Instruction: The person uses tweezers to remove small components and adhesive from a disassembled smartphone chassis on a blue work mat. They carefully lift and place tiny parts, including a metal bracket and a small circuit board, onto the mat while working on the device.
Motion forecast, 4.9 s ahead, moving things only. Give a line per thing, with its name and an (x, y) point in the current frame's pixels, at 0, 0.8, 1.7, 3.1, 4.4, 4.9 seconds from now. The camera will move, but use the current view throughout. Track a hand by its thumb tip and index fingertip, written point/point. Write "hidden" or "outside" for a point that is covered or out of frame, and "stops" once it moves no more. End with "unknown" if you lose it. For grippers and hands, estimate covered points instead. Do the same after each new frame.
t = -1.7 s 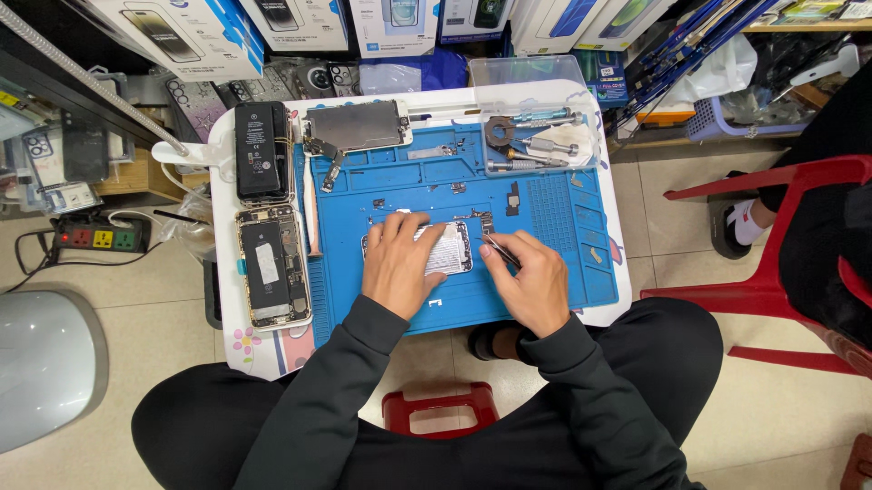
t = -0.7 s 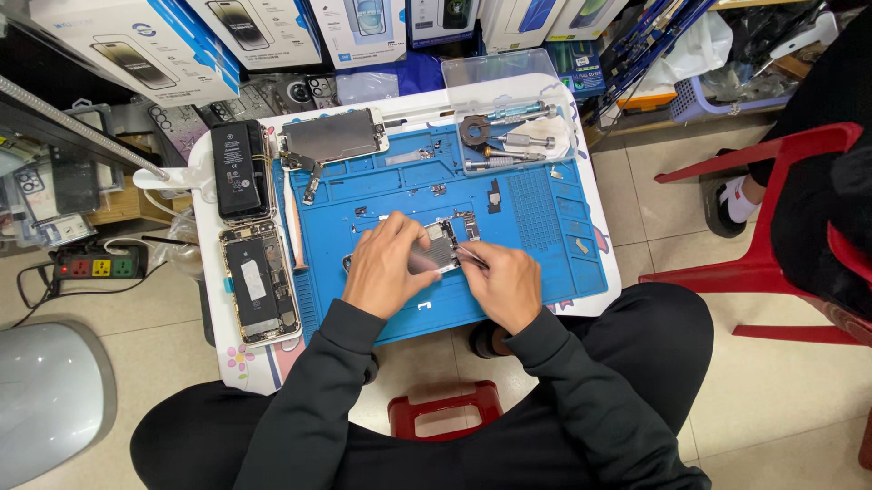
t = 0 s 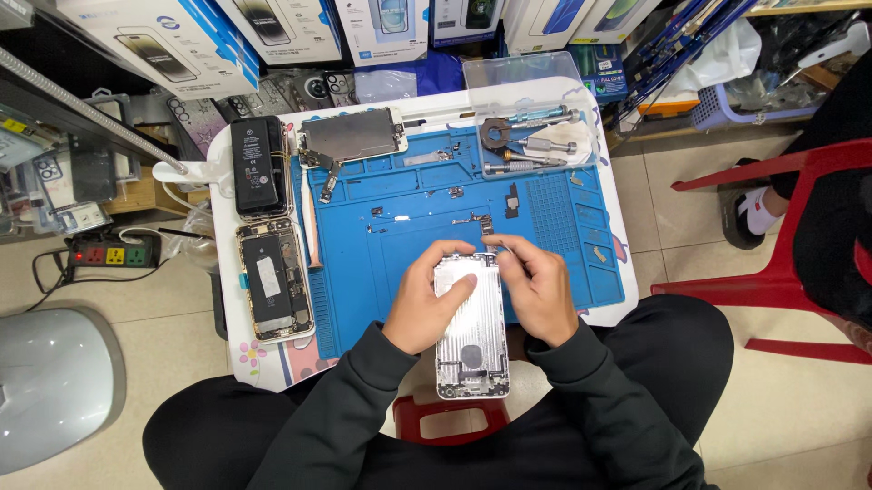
silver phone chassis: (470, 327) (457, 321) (454, 320) (445, 304) (433, 327) (438, 331)
metal tweezers: (504, 252) (494, 265) (492, 270) (516, 238) (360, 188) (509, 265)
left hand: (471, 275)/(472, 246) (461, 279)/(454, 257) (461, 282)/(456, 259) (432, 260)/(431, 231) (426, 278)/(410, 247) (457, 291)/(450, 272)
right hand: (502, 256)/(483, 247) (479, 263)/(470, 251) (477, 263)/(467, 253) (512, 236)/(502, 235) (357, 190)/(360, 185) (476, 275)/(484, 279)

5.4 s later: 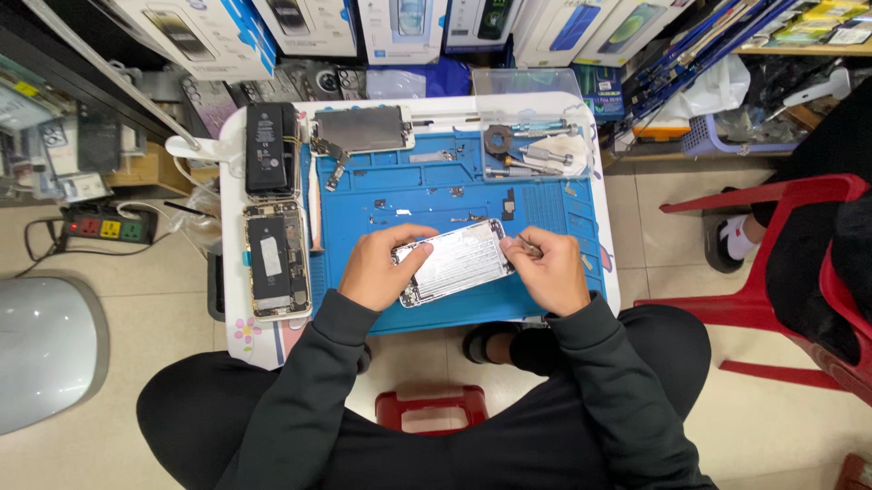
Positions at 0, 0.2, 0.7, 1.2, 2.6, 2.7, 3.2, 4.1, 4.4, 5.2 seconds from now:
silver phone chassis: (454, 261) (437, 253) (425, 241) (426, 246) (418, 248) (418, 247) (417, 249) (427, 248) stops
metal tweezers: (525, 246) (509, 248) (580, 201) (558, 219) (520, 228) stops
gray precision screwdriver: (546, 154) (546, 154) (546, 154) (546, 154) (546, 154) (546, 154) (546, 154) (546, 154) (539, 156) (550, 175)
left hand: (425, 249)/(437, 234) (411, 233)/(421, 225) (402, 242)/(409, 221) (393, 259)/(408, 234) (375, 265)/(373, 237) (374, 266)/(373, 234) (379, 261)/(376, 243) (421, 254)/(433, 227) (425, 258)/(433, 227) (435, 257)/(435, 225)
right hand: (511, 244)/(518, 264) (497, 251)/(504, 263) (578, 196)/(581, 191) (556, 224)/(564, 220) (462, 227)/(453, 226) (462, 227)/(453, 227) (461, 226)/(453, 228) (483, 208)/(480, 211) (533, 168)/(531, 167) (547, 162)/(547, 158)

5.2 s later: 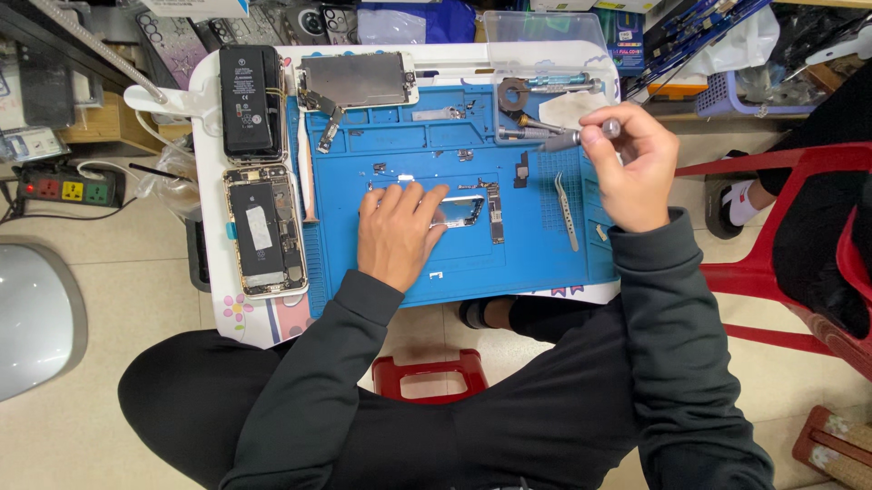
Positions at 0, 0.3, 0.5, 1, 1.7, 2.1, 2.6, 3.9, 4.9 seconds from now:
gray precision screwdriver: (572, 137) (491, 212) (480, 211) (483, 208) (483, 205) (473, 205) (454, 199) hidden hidden
right hand: (581, 125)/(581, 120) (483, 203)/(490, 206) (466, 207)/(475, 209) (467, 203)/(475, 206) (468, 203)/(475, 206) (460, 202)/(461, 201) (453, 193)/(447, 188) (462, 196)/(454, 187) (457, 201)/(447, 191)

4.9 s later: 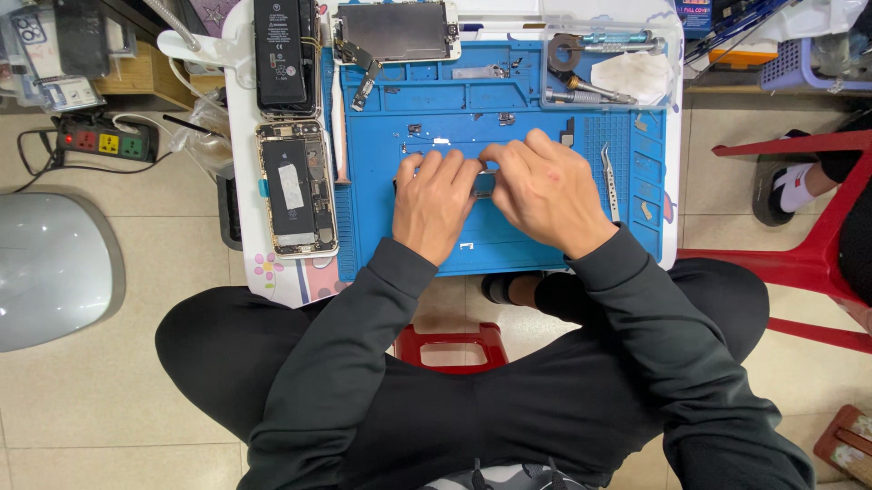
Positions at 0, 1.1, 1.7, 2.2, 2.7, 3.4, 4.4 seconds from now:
gray precision screwdriver: hidden hidden hidden hidden (528, 173) (618, 69) (616, 77)
right hand: (499, 167)/(489, 155) (494, 165)/(485, 155) (497, 167)/(488, 157) (504, 165)/(491, 158) (550, 144)/(529, 141) (630, 74)/(631, 54) (614, 191)/(624, 194)

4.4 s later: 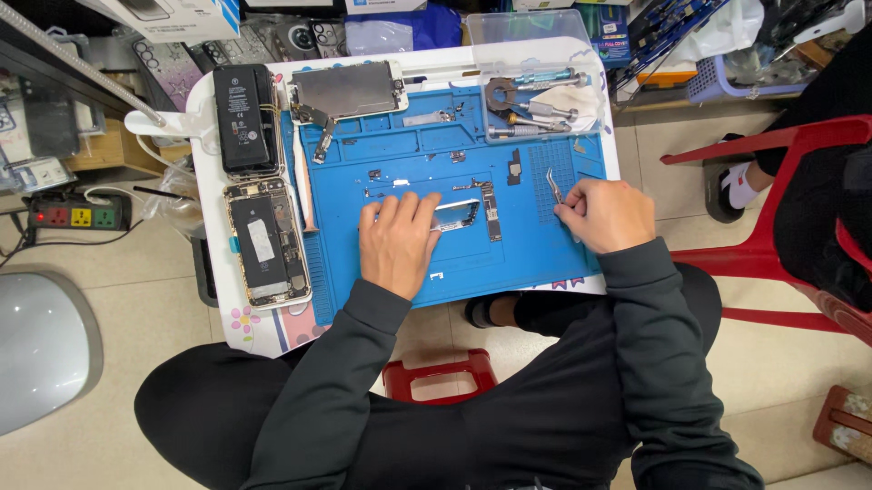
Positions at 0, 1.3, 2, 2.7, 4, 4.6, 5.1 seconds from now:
metal tweezers: (560, 199) (498, 244) (487, 238) (486, 239) (483, 243) stops
right hand: (564, 209)/(575, 211) (471, 242)/(464, 240) (468, 236)/(469, 233) (469, 235)/(469, 234) (463, 243)/(461, 243) stops

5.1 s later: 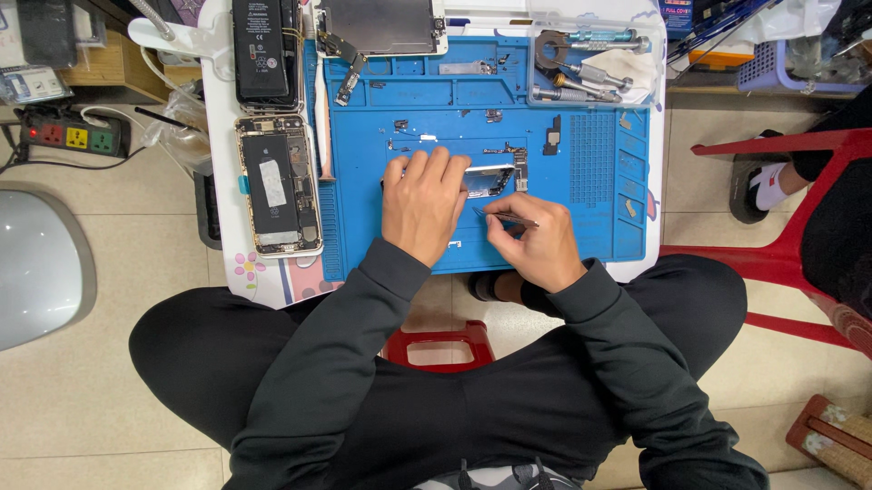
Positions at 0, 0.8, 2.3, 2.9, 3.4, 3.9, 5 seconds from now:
metal tweezers: (510, 218) (562, 112) (546, 58) (532, 86) stops
left hand: (460, 189)/(463, 163) (457, 192)/(463, 165) (443, 178)/(460, 167) stops
right hand: (489, 213)/(484, 212) (527, 108)/(518, 104) (516, 64)/(511, 65) (513, 96)/(509, 89) stops

